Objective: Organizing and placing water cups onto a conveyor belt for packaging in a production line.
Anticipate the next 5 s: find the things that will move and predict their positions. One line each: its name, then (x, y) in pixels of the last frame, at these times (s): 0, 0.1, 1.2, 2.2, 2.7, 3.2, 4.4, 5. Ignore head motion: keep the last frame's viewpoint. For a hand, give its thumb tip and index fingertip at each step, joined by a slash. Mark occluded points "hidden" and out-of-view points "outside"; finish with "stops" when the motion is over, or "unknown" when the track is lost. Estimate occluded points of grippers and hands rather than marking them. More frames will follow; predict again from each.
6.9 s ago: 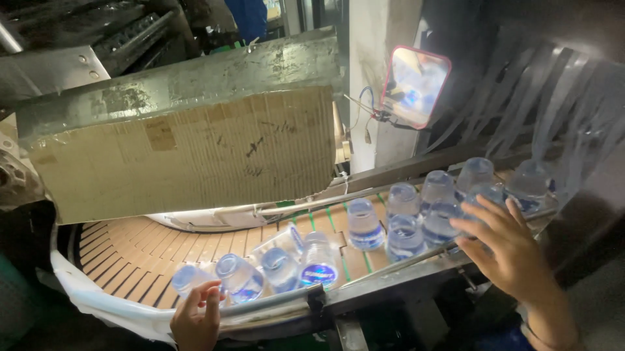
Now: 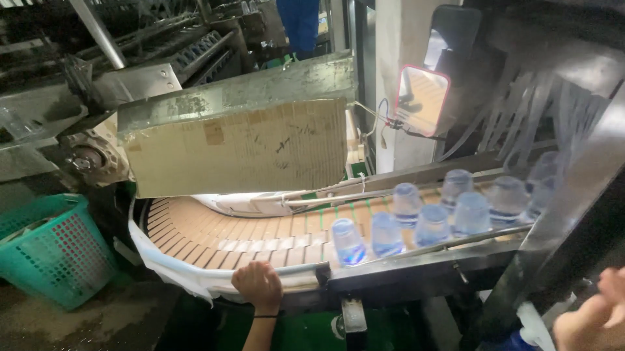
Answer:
left hand: (263, 269)/(267, 271) (264, 269)/(267, 271) (221, 221)/(212, 218) (210, 216)/(198, 210) (212, 215)/(201, 211) (223, 214)/(224, 213) (217, 216)/(202, 210) (210, 213)/(199, 210)
right hand: (604, 300)/(609, 275) (447, 277)/(442, 261) (441, 228)/(448, 221) (435, 235)/(449, 212) (429, 237)/(442, 211) (452, 213)/(462, 210) (447, 226)/(455, 219) (433, 231)/(445, 220)

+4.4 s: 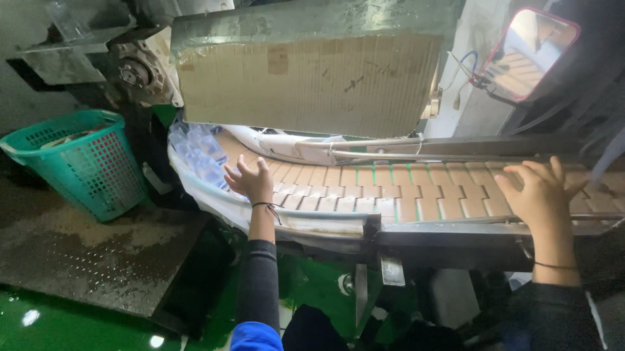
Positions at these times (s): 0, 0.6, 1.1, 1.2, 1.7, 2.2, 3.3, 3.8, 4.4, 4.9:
right hand: (499, 179)/(507, 172) (487, 182)/(499, 172) (493, 183)/(507, 162) (487, 187)/(500, 164) (490, 180)/(510, 164) (486, 182)/(506, 166) (510, 173)/(516, 169) (514, 173)/(515, 171) (541, 163)/(540, 165) (518, 166)/(529, 164)

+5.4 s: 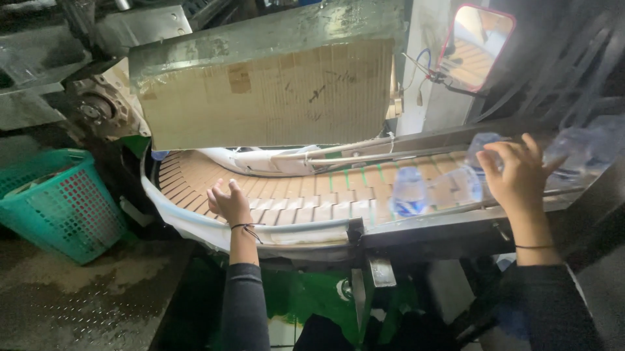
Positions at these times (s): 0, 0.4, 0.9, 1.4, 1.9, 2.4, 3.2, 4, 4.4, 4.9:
clear water cup with blue lid: hidden hidden (206, 204) (314, 184) (435, 173) hidden hidden hidden hidden hidden
left hand: (232, 182)/(224, 182) (234, 180)/(227, 175) (235, 200)/(222, 214) (327, 198)/(319, 171) (414, 170)/(406, 143) (228, 184)/(214, 180) (237, 180)/(230, 180) (225, 183)/(217, 184) (220, 183)/(214, 184) (220, 184)/(214, 184)
right hand: (481, 152)/(487, 154) (480, 160)/(486, 153) (477, 162)/(482, 154) (473, 162)/(475, 158) (464, 175)/(464, 158) (485, 147)/(487, 152) (490, 147)/(491, 152) (476, 158)/(481, 162) (471, 160)/(474, 166) (456, 172)/(463, 163)

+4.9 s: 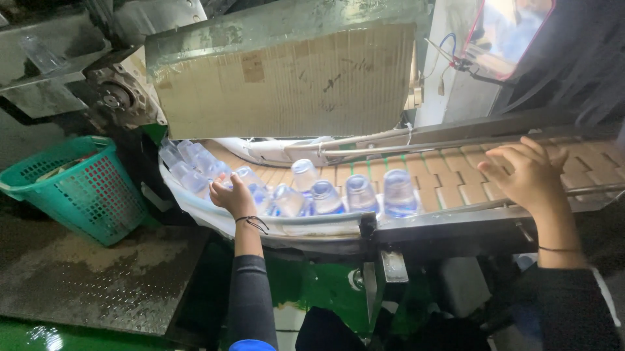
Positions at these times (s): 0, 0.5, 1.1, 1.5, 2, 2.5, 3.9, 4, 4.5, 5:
clear water cup with blue lid: hidden hidden hidden hidden hidden hidden (395, 164) (381, 165) (256, 187) (301, 187)
left hand: (233, 177)/(227, 176) (233, 177)/(226, 179) (241, 173)/(238, 173) (241, 173)/(239, 172) (240, 175)/(238, 173) (229, 181)/(219, 178) (402, 170)/(378, 139) (382, 162)/(350, 129) (258, 173)/(232, 164) (263, 165)/(251, 159)
right hand: (481, 168)/(489, 158) (513, 146)/(512, 148) (484, 178)/(494, 153) (474, 183)/(488, 155) (486, 164)/(501, 158) (491, 163)/(500, 159) (522, 143)/(523, 147) (515, 146)/(520, 150) (510, 147)/(515, 149) (504, 148)/(512, 153)

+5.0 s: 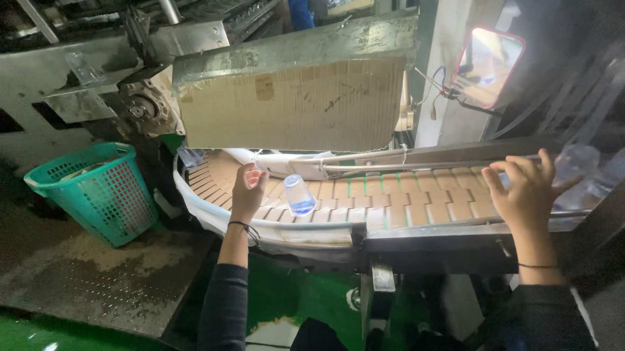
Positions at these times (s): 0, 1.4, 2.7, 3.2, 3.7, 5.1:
left hand: (265, 172)/(256, 167) (243, 181)/(229, 181) (255, 179)/(254, 179) (255, 180)/(254, 181) (255, 181)/(252, 181) (245, 180)/(239, 182)
right hand: (485, 169)/(493, 174) (488, 173)/(510, 155) (495, 163)/(496, 167) (465, 181)/(480, 168) (478, 180)/(486, 171) (481, 174)/(489, 169)

